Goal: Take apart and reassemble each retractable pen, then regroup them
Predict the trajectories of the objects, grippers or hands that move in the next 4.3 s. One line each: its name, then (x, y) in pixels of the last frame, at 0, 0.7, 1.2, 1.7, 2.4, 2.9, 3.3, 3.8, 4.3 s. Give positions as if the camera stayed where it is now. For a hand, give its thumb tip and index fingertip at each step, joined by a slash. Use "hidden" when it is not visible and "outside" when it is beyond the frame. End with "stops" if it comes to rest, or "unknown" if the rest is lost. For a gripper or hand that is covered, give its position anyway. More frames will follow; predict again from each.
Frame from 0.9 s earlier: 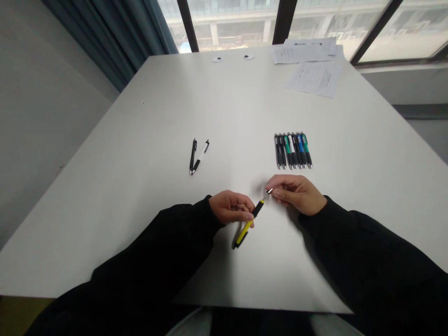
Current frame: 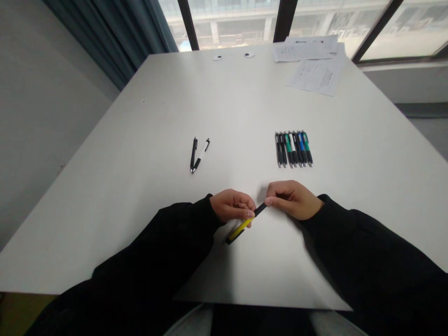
yellow pen with black grip: (246, 223) (247, 225) (246, 224) (253, 196) (268, 201) (268, 209) (242, 173) (256, 160) (274, 150)
silver cone tip of yellow pen: hidden hidden (267, 205) (237, 174) (259, 231) (256, 238) hidden hidden hidden
left hand: (256, 218)/(254, 217) (256, 220)/(253, 218) (257, 221)/(254, 219) (253, 197)/(250, 193) (273, 221)/(270, 216) (271, 225)/(268, 220) (257, 187)/(247, 187) (250, 175)/(243, 179) (251, 179)/(246, 188)
right hand: (265, 202)/(272, 208) (265, 203)/(274, 212) (265, 201)/(274, 213) (261, 210)/(257, 195) (271, 171)/(270, 184) (269, 176)/(266, 177) (249, 203)/(257, 209) (262, 180)/(264, 186) (271, 167)/(274, 175)

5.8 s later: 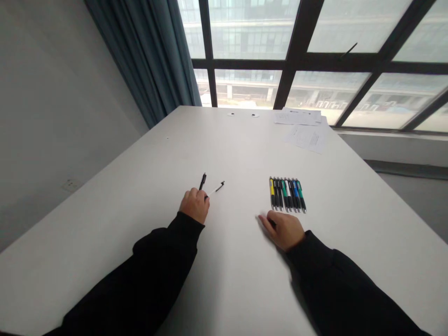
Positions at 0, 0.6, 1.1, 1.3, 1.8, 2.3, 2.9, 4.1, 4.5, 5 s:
white pen with black grip: (214, 191) (248, 217) (247, 208) (248, 208) (248, 208) (248, 210) (248, 211) (251, 208) (253, 224) (232, 217)
silver cone tip of white pen: hidden hidden hidden (229, 206) hidden hidden hidden hidden (235, 237) (241, 236)
left hand: (208, 198)/(205, 197) (237, 220)/(233, 217) (231, 207)/(230, 205) (230, 204)/(229, 205) (228, 203)/(227, 210) (229, 203)/(226, 216) (227, 203)/(223, 221) (231, 209)/(230, 212) (239, 229)/(241, 234) (246, 230)/(242, 223)
right hand: (261, 216)/(271, 227) (270, 214)/(270, 215) (271, 214)/(271, 210) (271, 211)/(271, 211) (272, 210)/(272, 214) (272, 209)/(273, 217) (272, 208)/(275, 222) (272, 208)/(275, 211) (271, 211)/(272, 211) (254, 229)/(253, 238)

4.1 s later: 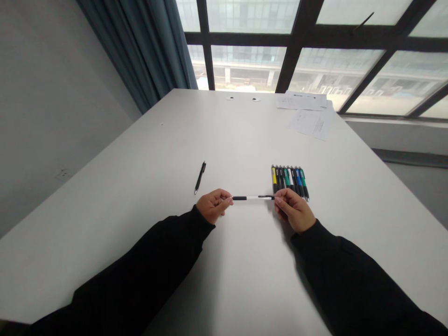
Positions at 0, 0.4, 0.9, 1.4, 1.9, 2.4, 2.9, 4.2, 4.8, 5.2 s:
white pen with black grip: (253, 198) (254, 213) (233, 207) (228, 227) (225, 223) (226, 224) (225, 223) (223, 210) stops
silver cone tip of white pen: hidden (237, 227) (242, 227) (248, 226) (255, 225) (253, 224) (255, 224) (254, 222) (259, 210) (258, 211)
left hand: (232, 199)/(231, 201) (240, 219)/(242, 223) (248, 219)/(243, 212) (251, 225)/(241, 234) (249, 222)/(238, 236) (248, 224)/(245, 238) (249, 224)/(246, 238) (250, 224)/(247, 219) stops
right hand: (275, 197)/(277, 200) (274, 200)/(273, 201) (256, 219)/(254, 227) (255, 221)/(257, 234) (253, 229)/(254, 225) (255, 223)/(255, 228) (253, 230)/(256, 226) (255, 226)/(258, 223) (261, 216)/(257, 209) (255, 226)/(252, 221)

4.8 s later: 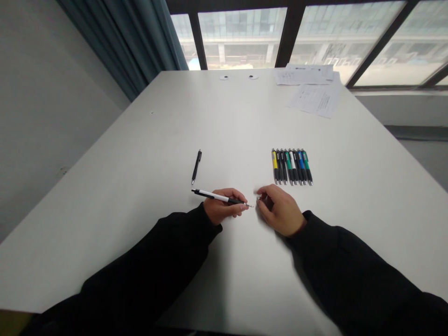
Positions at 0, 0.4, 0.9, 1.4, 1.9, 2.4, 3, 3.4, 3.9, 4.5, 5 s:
white pen with black grip: (220, 197) (220, 198) (208, 192) (209, 192) (209, 192) (209, 192) (216, 197) (214, 193) (208, 188) stops
small metal pen spring: (251, 206) (253, 207) (260, 205) (258, 203) (258, 204) (259, 201) hidden hidden hidden hidden hidden
thin ink refill: hidden hidden (242, 200) (242, 200) (242, 200) (243, 200) (250, 205) (256, 200) stops
left hand: (248, 207)/(245, 203) (250, 208)/(246, 203) (237, 201)/(234, 198) (237, 199)/(235, 198) (238, 199)/(236, 197) (238, 199)/(235, 197) (246, 205)/(242, 202) (242, 198)/(238, 197) (237, 191)/(232, 191) stops
right hand: (261, 202)/(257, 196) (255, 213)/(252, 208) (266, 209)/(265, 209) (266, 205)/(265, 204) (265, 205)/(264, 204) (266, 204)/(265, 204) (262, 211)/(258, 202) (273, 206)/(272, 206) stops

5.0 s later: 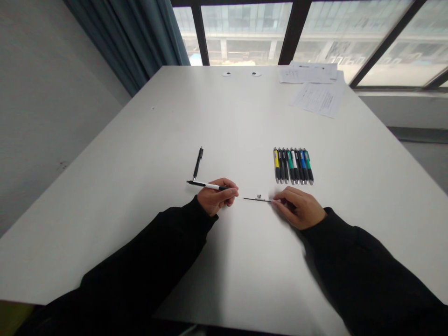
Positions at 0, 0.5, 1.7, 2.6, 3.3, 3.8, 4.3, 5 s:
white pen with black grip: (212, 187) (238, 207) (259, 201) (259, 201) (259, 200) (259, 200) (263, 226) (254, 232)
left hand: (239, 191)/(235, 190) (260, 215)/(258, 213) (239, 199)/(242, 196) (237, 200)/(240, 195) (237, 200)/(241, 196) (237, 200)/(241, 195) (260, 227)/(258, 225) (259, 237)/(255, 224)
right hand: (276, 205)/(274, 202) (266, 220)/(258, 211) (282, 207)/(279, 203) (282, 207)/(279, 202) (282, 206)/(279, 202) (281, 207)/(279, 202) (282, 211)/(278, 208) (276, 206)/(273, 206)

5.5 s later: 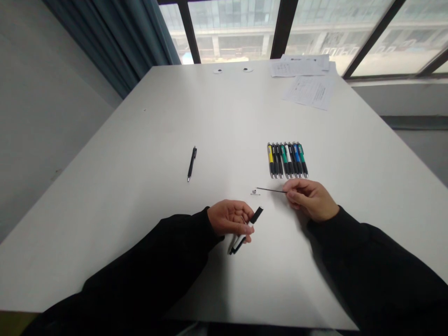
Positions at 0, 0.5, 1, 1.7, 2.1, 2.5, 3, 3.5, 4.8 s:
small metal pen spring: (255, 194) (255, 194) (255, 194) (255, 194) (255, 194) (255, 194) (255, 197) (272, 200) (265, 205)
thin ink refill: (271, 189) (280, 199) (279, 197) (269, 204) hidden hidden hidden (265, 205) hidden
right hand: (286, 193)/(285, 190) (293, 180)/(292, 186) (291, 181)/(292, 186) (269, 206)/(269, 202) (266, 206)/(269, 209) (265, 200)/(264, 195) (261, 201)/(262, 202) (275, 201)/(272, 198) (267, 210)/(266, 207)

